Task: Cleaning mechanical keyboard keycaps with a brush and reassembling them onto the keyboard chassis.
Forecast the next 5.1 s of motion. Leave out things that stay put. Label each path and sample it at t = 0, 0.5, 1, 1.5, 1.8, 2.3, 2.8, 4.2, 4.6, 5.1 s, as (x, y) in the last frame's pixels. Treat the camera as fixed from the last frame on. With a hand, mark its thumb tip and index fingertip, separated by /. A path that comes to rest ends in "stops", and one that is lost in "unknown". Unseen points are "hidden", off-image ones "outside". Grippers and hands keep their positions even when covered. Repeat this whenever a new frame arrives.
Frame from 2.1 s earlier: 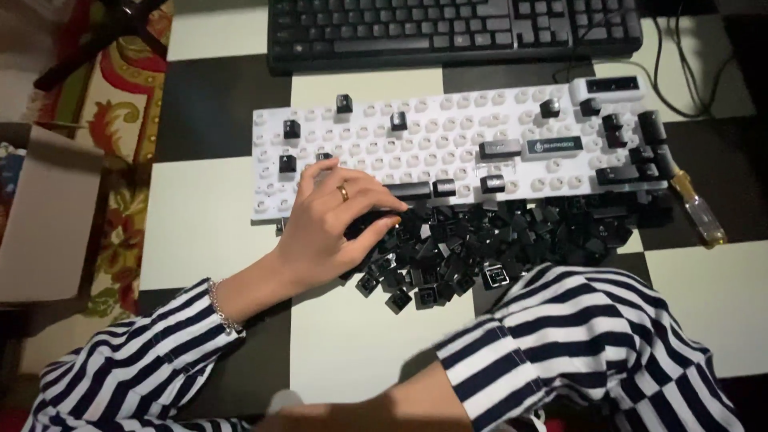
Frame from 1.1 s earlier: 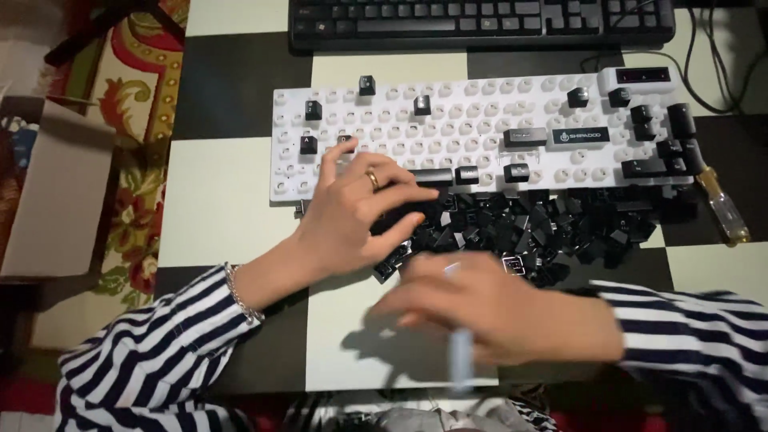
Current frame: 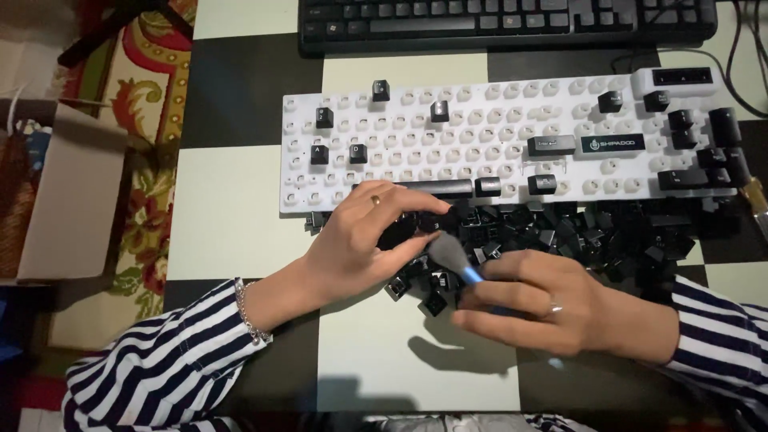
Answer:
blue-handled makeup brush: (497, 300) (475, 328) (484, 321) (480, 325) (487, 313) (473, 328) (483, 319) (491, 313) (506, 327) (514, 340)
black keycap (E): (437, 223) (452, 242) (450, 243) (445, 243) (450, 244) (447, 239) (449, 244) (441, 227) (439, 225) (436, 223)
left hand: (426, 243)/(436, 209) (428, 260)/(450, 231) (428, 258)/(450, 233) (433, 256)/(448, 234) (436, 259)/(450, 234) (430, 254)/(449, 231) (428, 261)/(450, 234) (427, 244)/(437, 211) (420, 295)/(436, 267) (417, 251)/(451, 219)
right hand: (480, 315)/(459, 311) (479, 337)/(465, 331) (479, 336)/(460, 325) (477, 333)/(458, 329) (478, 325)/(462, 316) (474, 343)/(460, 332) (473, 339)/(462, 326) (459, 305)/(458, 306) (495, 354)/(492, 340) (475, 329)/(493, 335)

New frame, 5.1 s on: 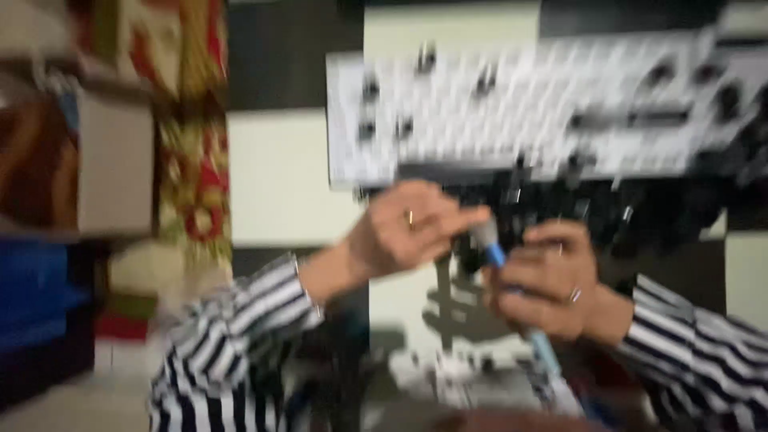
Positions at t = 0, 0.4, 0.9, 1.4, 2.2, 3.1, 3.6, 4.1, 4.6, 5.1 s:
blue-handled makeup brush: (518, 300) (509, 303) (508, 283) (495, 283) (497, 281) (505, 274) (509, 273) (514, 271) stops
black keycap (E): (470, 211) (468, 209) (456, 214) (452, 212) (389, 141) (396, 155) (396, 155) (399, 157) (400, 157) (404, 136)
left hand: (451, 225)/(483, 212) (455, 234)/(467, 218) (450, 226)/(456, 210) (446, 226)/(456, 211) (389, 155)/(392, 132) (387, 164)/(394, 148) (390, 166)/(395, 146) (393, 166)/(396, 152) (390, 168)/(398, 155) (377, 165)/(398, 147)
right hand: (490, 286)/(503, 297) (490, 299)/(486, 304) (488, 280)/(487, 282) (478, 282)/(475, 287) (476, 278)/(473, 279) (482, 271)/(479, 272) (481, 269)/(481, 268) (487, 268)/(488, 264) stops

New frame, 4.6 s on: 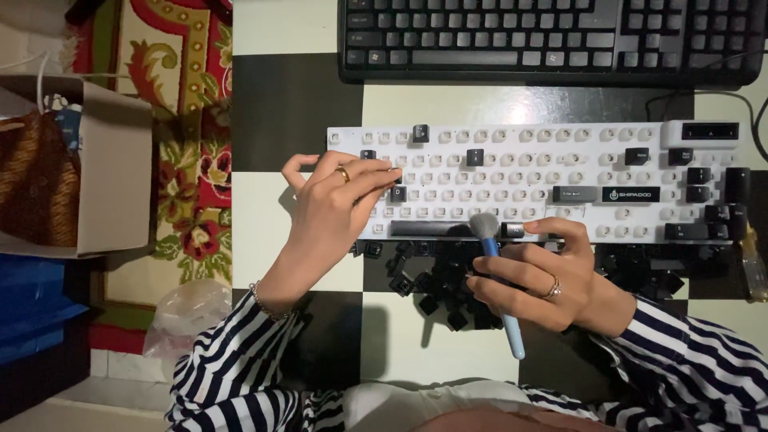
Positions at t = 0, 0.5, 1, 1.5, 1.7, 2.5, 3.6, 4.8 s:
blue-handled makeup brush: (502, 286) (500, 286) (523, 276) (534, 284) (539, 284) (565, 286) (566, 300) (524, 308)
black keycap (E): (396, 178) (399, 161) stops
left hand: (386, 188)/(395, 176) (375, 185)/(394, 169) (505, 278)/(530, 282) (491, 325)/(504, 308) (503, 313)/(504, 303) (500, 282)/(497, 265) (473, 272)/(474, 237) (424, 226)/(433, 221)
right hand: (475, 279)/(479, 282) (476, 281)/(476, 281) (505, 294)/(511, 291) (516, 307)/(512, 293) (512, 301)/(510, 288) (523, 302)/(530, 290) (544, 305)/(534, 294) (512, 337)/(505, 329)

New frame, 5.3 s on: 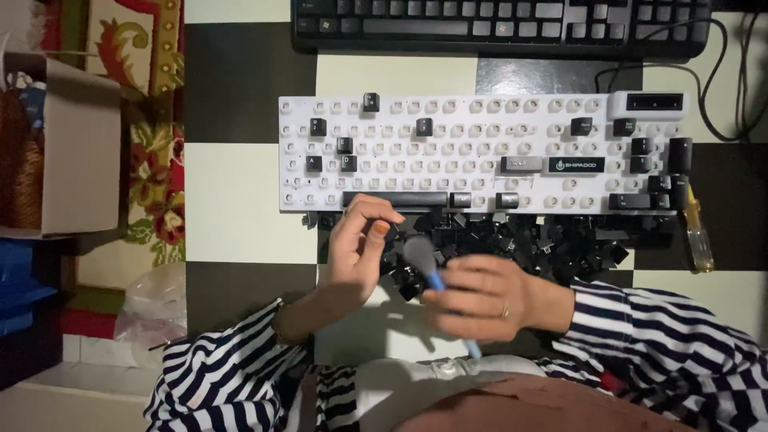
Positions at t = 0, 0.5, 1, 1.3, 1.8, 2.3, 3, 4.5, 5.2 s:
blue-handled makeup brush: (445, 298) (449, 306) (462, 307) (457, 308) (459, 307) (462, 309) (456, 309) (456, 303) (460, 302)
black square keycap: (394, 228) (405, 241) (413, 244) (415, 245) (416, 241) (421, 240) (421, 236) (420, 237) (415, 235)
left hand: (384, 221)/(395, 220) (397, 233)/(408, 229) (406, 236)/(420, 237) (408, 236)/(420, 238) (406, 236)/(419, 233) (411, 246)/(426, 237) (416, 248)/(423, 232) (408, 246)/(423, 230) (414, 250)/(409, 228)
right hand: (439, 318)/(435, 314) (439, 316)/(432, 307) (446, 319)/(450, 320) (446, 320)/(439, 313) (441, 315)/(445, 309) (440, 317)/(446, 315) (445, 316)/(438, 312) (446, 315)/(435, 311) (456, 319)/(440, 308)

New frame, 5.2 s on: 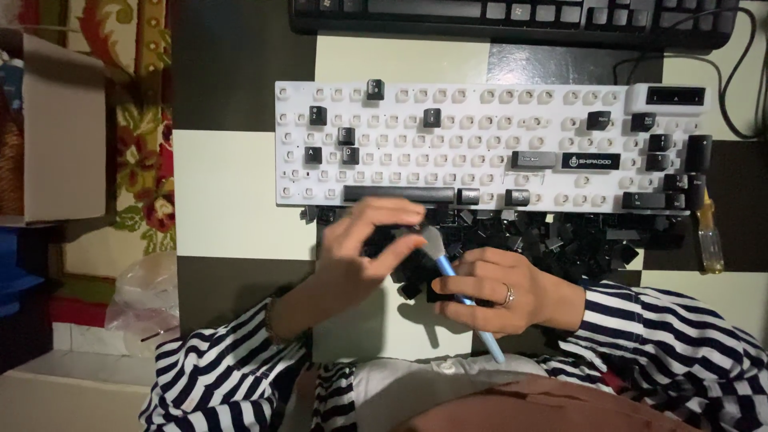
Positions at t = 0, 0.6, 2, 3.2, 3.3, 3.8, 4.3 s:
black square keycap: (419, 227) (379, 170) (340, 158) (390, 193) (381, 178) (416, 204) (404, 188)
left hand: (417, 242)/(413, 219) (376, 183)/(380, 161) (342, 171)/(331, 147) (382, 204)/(391, 189) (377, 198)/(381, 183) (393, 230)/(409, 212) (387, 215)/(401, 195)

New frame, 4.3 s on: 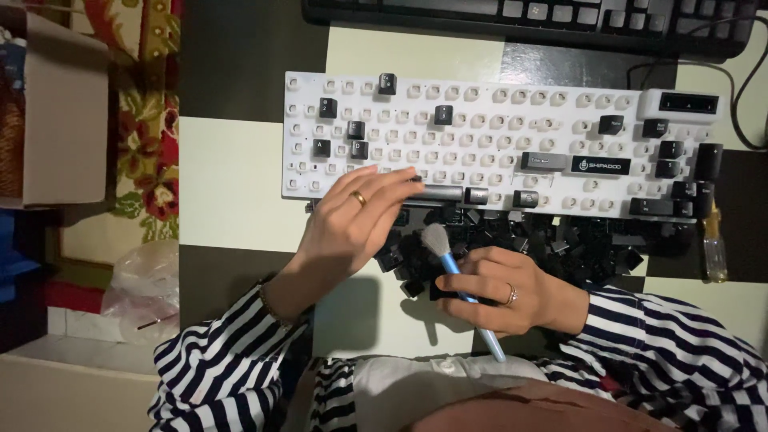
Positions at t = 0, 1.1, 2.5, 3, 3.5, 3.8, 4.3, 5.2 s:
black square keycap: (415, 181) (386, 170) stops
left hand: (397, 207)/(413, 187) (378, 181)/(384, 160) (382, 195)/(392, 179) (390, 204)/(392, 161) (391, 219)/(384, 201) (401, 253)/(393, 243) (407, 263)/(408, 227) (384, 207)/(393, 186)

